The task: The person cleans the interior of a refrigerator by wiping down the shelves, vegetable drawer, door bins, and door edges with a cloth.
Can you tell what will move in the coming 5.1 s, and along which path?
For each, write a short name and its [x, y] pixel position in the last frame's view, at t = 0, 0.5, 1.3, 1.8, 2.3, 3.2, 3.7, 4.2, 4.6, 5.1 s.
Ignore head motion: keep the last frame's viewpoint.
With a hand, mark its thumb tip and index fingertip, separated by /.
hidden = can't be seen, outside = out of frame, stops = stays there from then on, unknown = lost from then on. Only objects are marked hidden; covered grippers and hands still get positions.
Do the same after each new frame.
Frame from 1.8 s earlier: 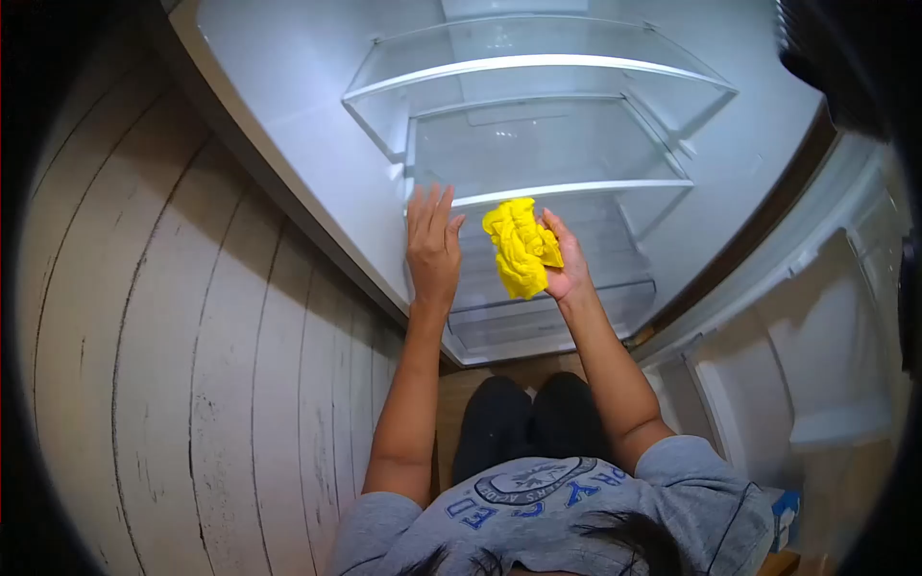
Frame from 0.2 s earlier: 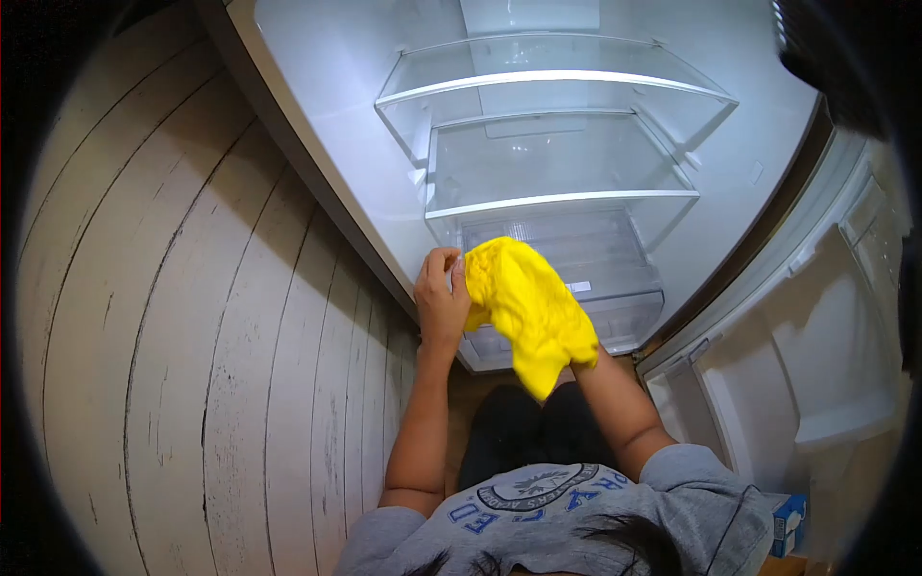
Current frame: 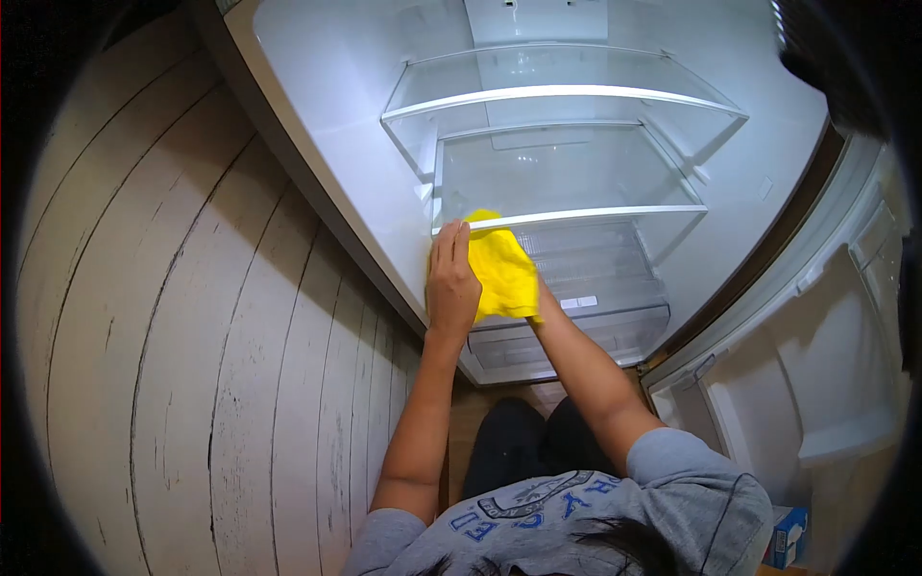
yellow cleaning cloth: [500, 271] [486, 252] [560, 239] [528, 199] [520, 201] stops
left hand: [462, 255]/[465, 232] [461, 245]/[462, 222] [476, 254]/[472, 244] [460, 218]/[466, 221] stops
right hand: [496, 239]/[473, 231] [485, 216]/[467, 215] [501, 194]/[504, 185] [461, 187]/[464, 184] [456, 191]/[460, 190] [457, 183]/[454, 180] [462, 182]/[458, 182] [458, 190]/[452, 189] [461, 185]/[455, 185] [460, 193]/[454, 194]

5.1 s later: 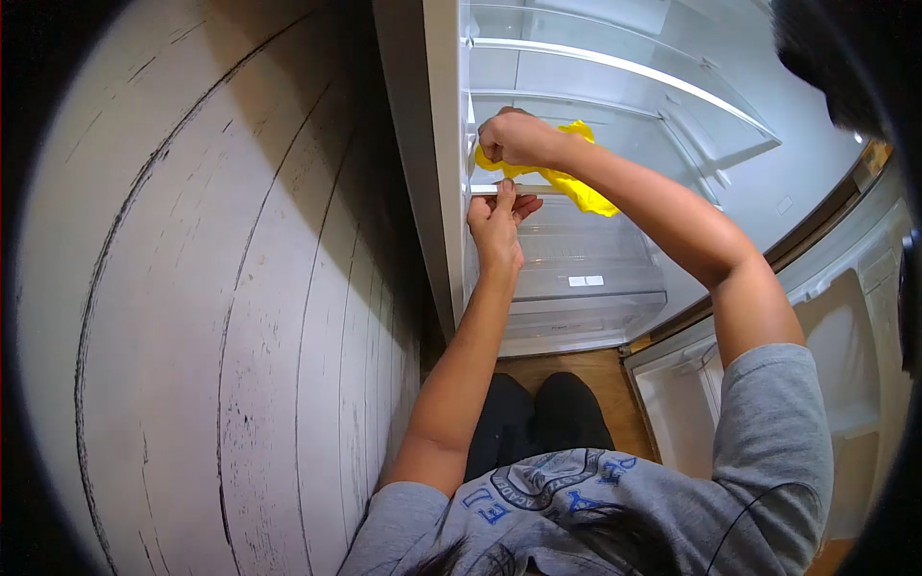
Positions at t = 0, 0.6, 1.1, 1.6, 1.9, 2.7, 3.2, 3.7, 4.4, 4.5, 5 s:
yellow cleaning cloth: [559, 174] [569, 177] [569, 167] [564, 164] [559, 163] [574, 168] [597, 165] [593, 160] [595, 165] [596, 164] [588, 162]
right hand: [501, 152]/[492, 151] [517, 162]/[515, 157] [505, 155]/[510, 150] [496, 152]/[501, 151] [499, 146]/[506, 147] [528, 158]/[506, 149] [506, 162]/[502, 152] [493, 149]/[492, 146] [498, 156]/[494, 157] [494, 151]/[492, 151] [492, 142]/[493, 141]

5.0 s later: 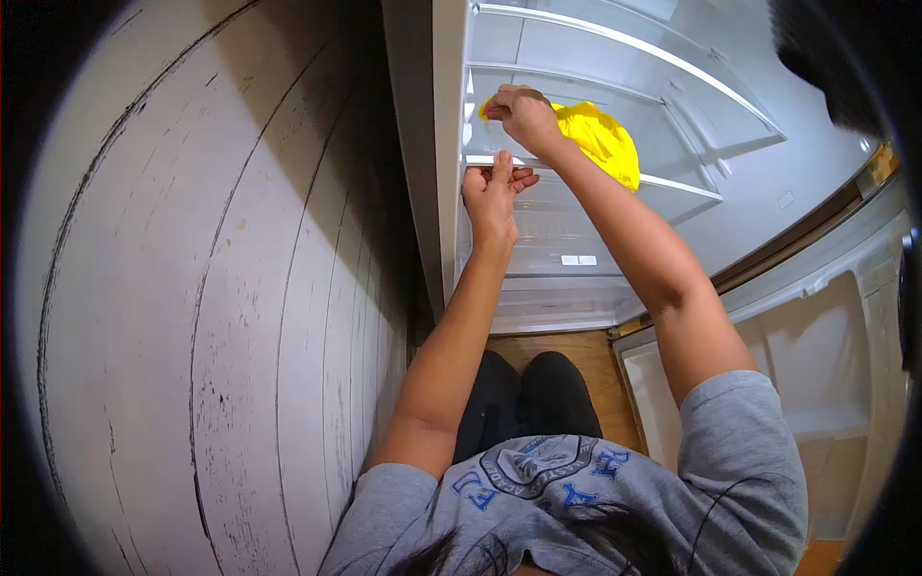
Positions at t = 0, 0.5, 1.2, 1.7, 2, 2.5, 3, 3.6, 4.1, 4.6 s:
yellow cleaning cloth: [588, 138] [591, 138] [590, 128] [572, 129] [560, 134] [562, 139] [558, 138] [556, 137] [552, 136] [582, 147]
right hand: [490, 113]/[490, 112] [496, 121]/[493, 120] [510, 124]/[510, 121] [493, 117]/[498, 117] [486, 119]/[490, 116] [490, 125]/[493, 121] [489, 120]/[490, 116] [487, 123]/[490, 119] [487, 121]/[490, 119] [528, 133]/[534, 131]

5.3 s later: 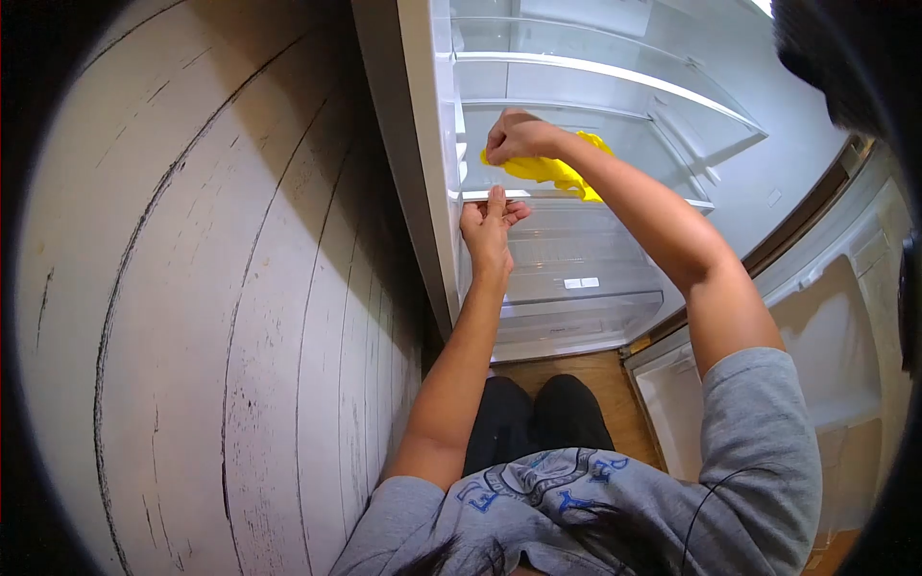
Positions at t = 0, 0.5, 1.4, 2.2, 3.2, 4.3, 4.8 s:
yellow cleaning cloth: [552, 168] [544, 166] [537, 163] [539, 147] [490, 170] [591, 209] [472, 194]
right hand: [492, 167]/[495, 163] [482, 163]/[483, 158] [478, 155]/[480, 151] [525, 156]/[537, 137] [492, 191]/[482, 184] [601, 197]/[601, 190] [470, 206]/[477, 192]

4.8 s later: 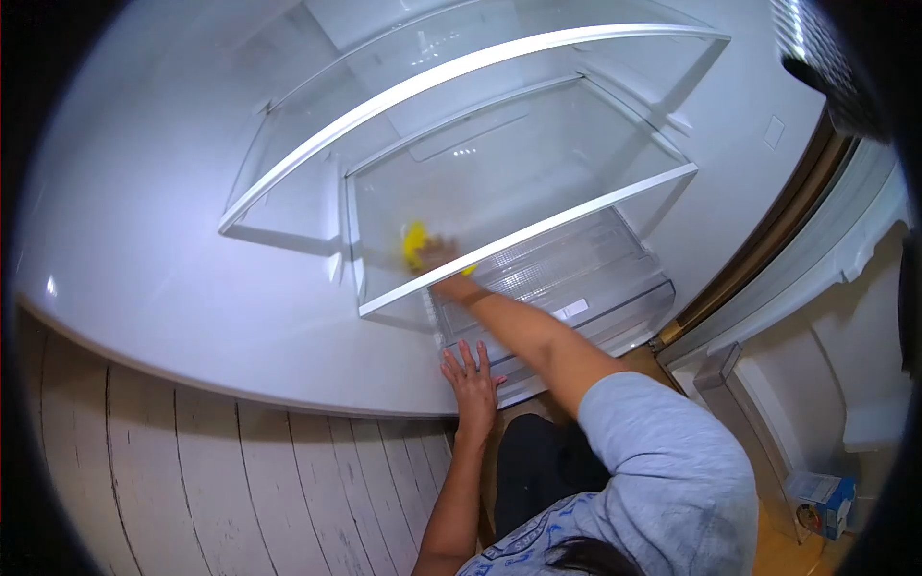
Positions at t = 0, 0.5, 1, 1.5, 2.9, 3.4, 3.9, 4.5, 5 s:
yellow cleaning cloth: [422, 248] [595, 221] [487, 325] [462, 336] [379, 358] [503, 340] [650, 254] [615, 255] [460, 239]
left hand: [500, 377]/[481, 345] [501, 375]/[481, 345] [497, 380]/[440, 353] [501, 379]/[440, 354] [422, 445]/[427, 453] [475, 397]/[477, 393] [501, 364]/[514, 368] [501, 369]/[505, 368] [500, 370]/[505, 371]
right hand: [423, 262]/[427, 243] [586, 228]/[587, 216] [504, 342]/[494, 324] [452, 353]/[452, 335] [376, 400]/[387, 348] [490, 361]/[478, 340] [651, 265]/[652, 245] [579, 238]/[580, 229] [436, 246]/[433, 239]

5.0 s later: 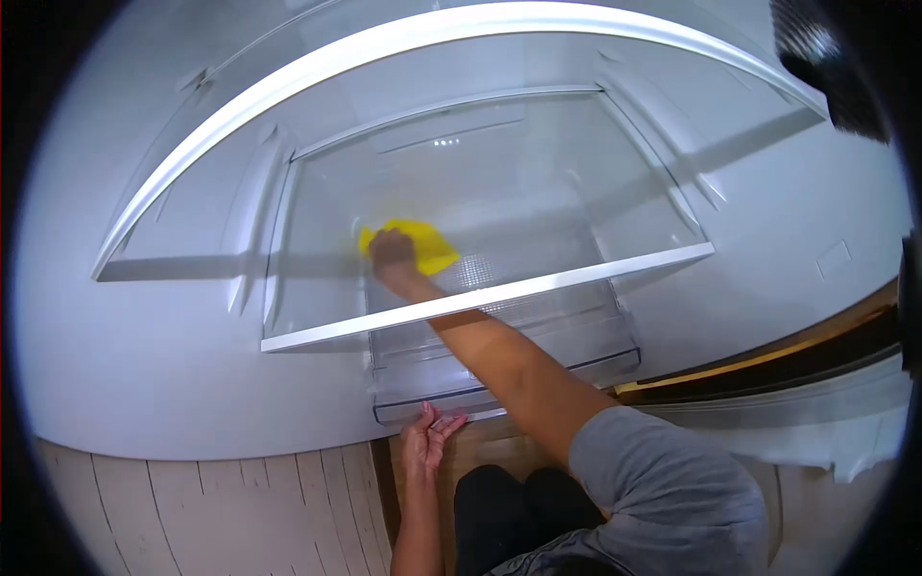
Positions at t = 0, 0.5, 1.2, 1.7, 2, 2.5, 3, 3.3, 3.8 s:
yellow cleaning cloth: [415, 246] [457, 124] [418, 352] [608, 534] [676, 527] [674, 527] [672, 532] stops
clear plastic vegetable drawer: [504, 386] [504, 386] [505, 394] [502, 429] [510, 426] [508, 422] [505, 415] [505, 413] [503, 422]
refrigerator door: [807, 468] [807, 468] [807, 468] [807, 468] [806, 486] [800, 495] [798, 505] [796, 511] [791, 524]
left hand: [427, 405]/[433, 406] [429, 405]/[436, 406] [422, 404]/[436, 403] [427, 453]/[433, 449] [428, 447]/[437, 445] [462, 441]/[460, 432] [455, 435]/[450, 428] [453, 433]/[448, 426] [447, 439]/[444, 436]
right hand: [386, 250]/[384, 242] [466, 140]/[449, 123] [422, 378]/[413, 365] [610, 546]/[625, 537] [672, 540]/[697, 529] [671, 542]/[688, 534] [669, 546]/[687, 537] stops

